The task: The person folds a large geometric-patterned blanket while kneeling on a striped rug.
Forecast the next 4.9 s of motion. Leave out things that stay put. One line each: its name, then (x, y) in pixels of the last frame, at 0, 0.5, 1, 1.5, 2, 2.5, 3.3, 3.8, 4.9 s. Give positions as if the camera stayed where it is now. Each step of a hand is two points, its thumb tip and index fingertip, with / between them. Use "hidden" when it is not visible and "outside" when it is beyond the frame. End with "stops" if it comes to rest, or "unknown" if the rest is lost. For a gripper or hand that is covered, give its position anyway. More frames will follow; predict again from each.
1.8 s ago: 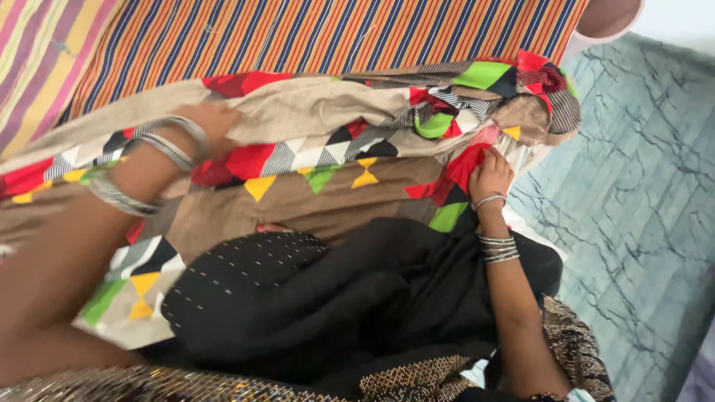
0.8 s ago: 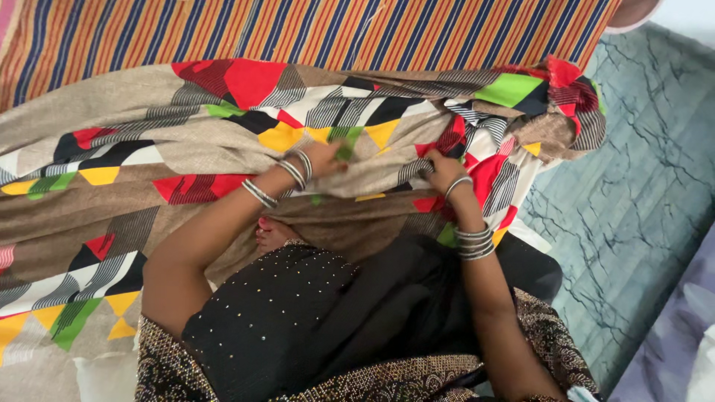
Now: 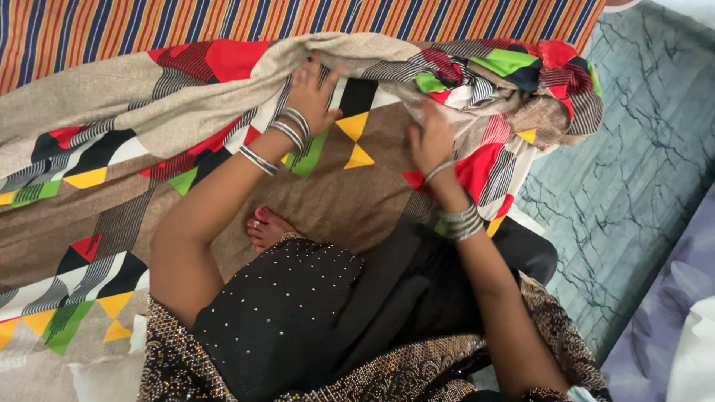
geometric-patterned blanket: (307, 162) (313, 173) (317, 144) (356, 174) (352, 168) (341, 171) (314, 139) (319, 136) (351, 121)
left hand: (340, 113)/(338, 66) (351, 151)/(364, 116) (325, 103)/(317, 65) (382, 150)/(397, 119) (387, 156)/(403, 120) (376, 151)/(390, 116) (318, 105)/(309, 74) (329, 117)/(318, 81) (328, 127)/(322, 77)
right hand: (411, 131)/(421, 104) (421, 114)/(440, 92) (440, 89)/(448, 77) (457, 154)/(484, 129) (542, 92)/(569, 73) (462, 147)/(488, 121) (463, 148)/(485, 122) (439, 122)/(445, 101) (433, 117)/(436, 93)

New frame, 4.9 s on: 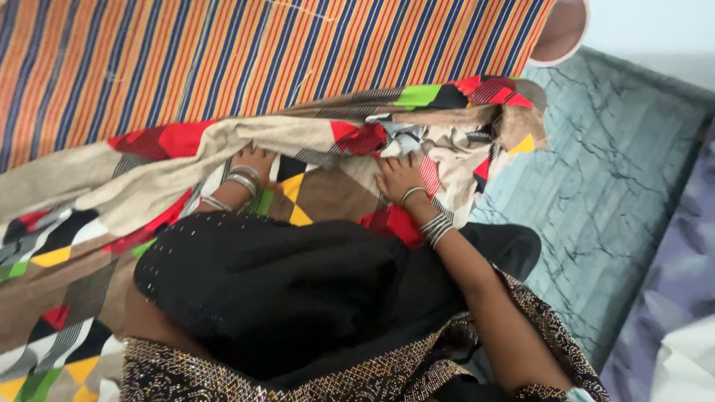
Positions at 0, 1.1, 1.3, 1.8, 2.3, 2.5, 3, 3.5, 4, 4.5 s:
geometric-patterned blanket: (302, 184) (299, 173) (304, 169) (315, 167) (311, 179) (312, 186) (316, 142) (323, 163) (323, 169) (323, 161)
left hand: (282, 190)/(275, 145) (353, 89)/(375, 53) (358, 102)/(375, 79) (354, 136)/(347, 108) (338, 133)/(317, 140) (334, 145)/(322, 147) (328, 17)/(333, 10) (357, 140)/(350, 89) (339, 138)/(345, 129) (316, 65)/(314, 61)
right hand: (377, 177)/(379, 155) (412, 169)/(417, 156) (412, 168)/(417, 155) (413, 169)/(418, 156) (413, 171)/(424, 159) (413, 172)/(425, 161) (413, 168)/(423, 155) (412, 169)/(422, 153) (413, 170)/(424, 151) (443, 155)/(452, 137)

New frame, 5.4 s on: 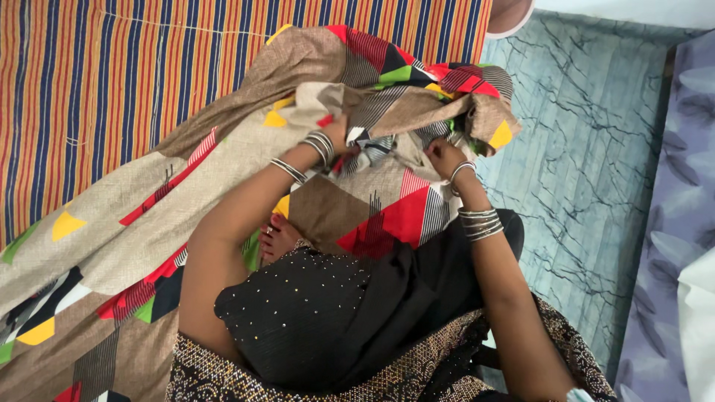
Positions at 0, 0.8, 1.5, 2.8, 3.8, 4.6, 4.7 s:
geometric-patterned blanket: (324, 190) (320, 174) (321, 164) (313, 157) (316, 139) (334, 127) (329, 127)
left hand: (356, 144)/(348, 113) (323, 82)/(327, 73) (304, 61)/(292, 40) (324, 133)/(314, 98) (306, 115)/(313, 97) (322, 100)/(313, 76) (327, 92)/(318, 63)
right hand: (426, 152)/(431, 148) (434, 146)/(434, 151) (441, 123)/(459, 111) (375, 153)/(387, 123) (414, 125)/(415, 99) (411, 111)/(409, 86) (414, 97)/(416, 81)

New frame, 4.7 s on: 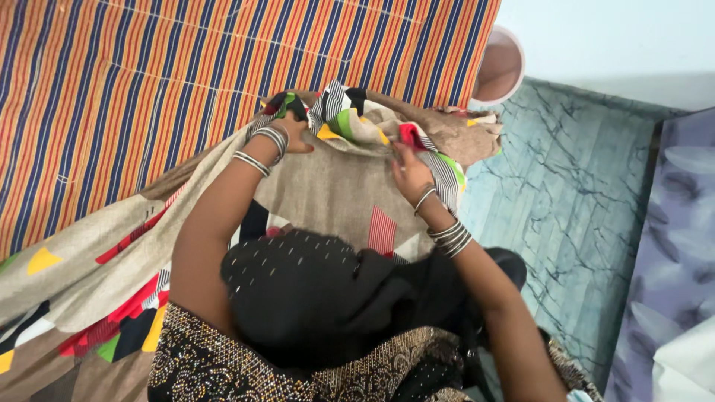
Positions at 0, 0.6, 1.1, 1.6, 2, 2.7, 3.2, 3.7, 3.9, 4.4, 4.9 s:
geometric-patterned blanket: (313, 184) (294, 195) (307, 212) (308, 191) (313, 189) (311, 171) (316, 183) (324, 185) (321, 182) (318, 176) (324, 186)
left hand: (314, 151)/(310, 121) (300, 104)/(298, 102) (351, 202)/(365, 176) (329, 98)/(325, 97) (317, 81)/(321, 80) (244, 47)/(252, 37) (345, 135)/(337, 96) (334, 143)/(334, 133) (318, 112)/(314, 111) (334, 125)/(329, 105) (353, 143)/(354, 124)
right hand: (395, 167)/(399, 150) (407, 187)/(407, 185) (442, 191)/(447, 166) (508, 120)/(526, 102) (430, 166)/(444, 133) (519, 130)/(514, 134) (437, 178)/(456, 157) (407, 192)/(420, 179) (408, 183)/(426, 163) (435, 138)/(446, 120) (458, 114)/(468, 102)

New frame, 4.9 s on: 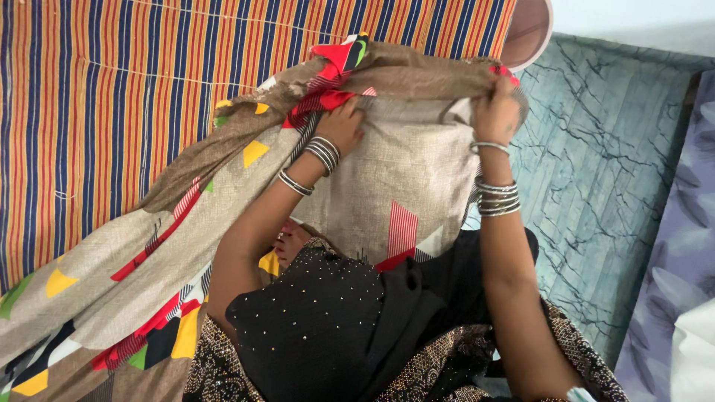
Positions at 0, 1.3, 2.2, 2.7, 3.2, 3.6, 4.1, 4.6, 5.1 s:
geometric-patterned blanket: (335, 184) (333, 192) (338, 191) (341, 192) (338, 175) (341, 157) (353, 143) (351, 163) (356, 168)
left hand: (364, 135)/(363, 114) (369, 156)/(373, 125) (366, 157)/(372, 127) (368, 158)/(371, 126) (355, 152)/(371, 125) (367, 124)/(370, 120) (395, 116)/(386, 118) (395, 110)/(398, 101) (383, 126)/(385, 105)
right hand: (481, 95)/(492, 81) (431, 185)/(432, 142) outside outside (542, 207)/(522, 204) (424, 23)/(416, 39) (428, 64)/(431, 59) (432, 101)/(428, 98) (533, 13)/(526, 17)

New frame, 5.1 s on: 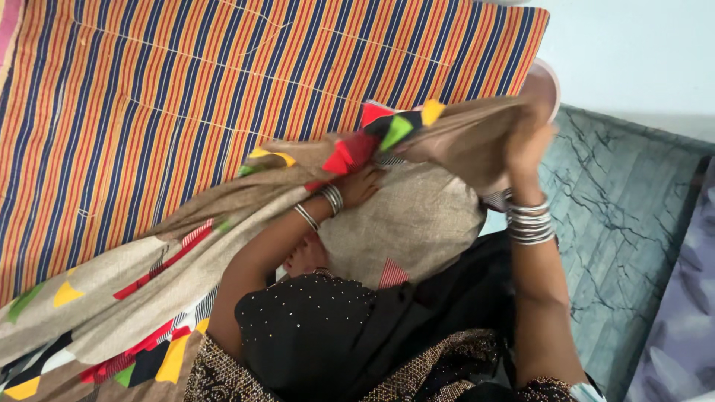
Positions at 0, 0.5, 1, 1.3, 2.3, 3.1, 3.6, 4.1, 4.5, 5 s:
geometric-patterned blanket: (352, 223) (346, 222) (363, 214) (359, 215) (371, 184) (362, 169) (362, 153) (377, 154) (385, 158) (385, 155)
left hand: (383, 185)/(387, 166) (390, 174)/(404, 150) (406, 172)/(402, 140) (410, 169)/(410, 138) (406, 119)/(402, 111) (386, 87)/(386, 68) (368, 79)/(363, 71) (410, 113)/(414, 86) (425, 131)/(428, 102) (423, 123)/(422, 96)
right hand: (527, 109)/(521, 110) (470, 211)/(470, 189) (442, 219)/(450, 201) (432, 233)/(440, 223) (584, 135)/(591, 132) (541, 104)/(541, 111) (503, 54)/(541, 20) (505, 84)/(521, 70) (559, 72)/(551, 80) (499, 74)/(527, 58)

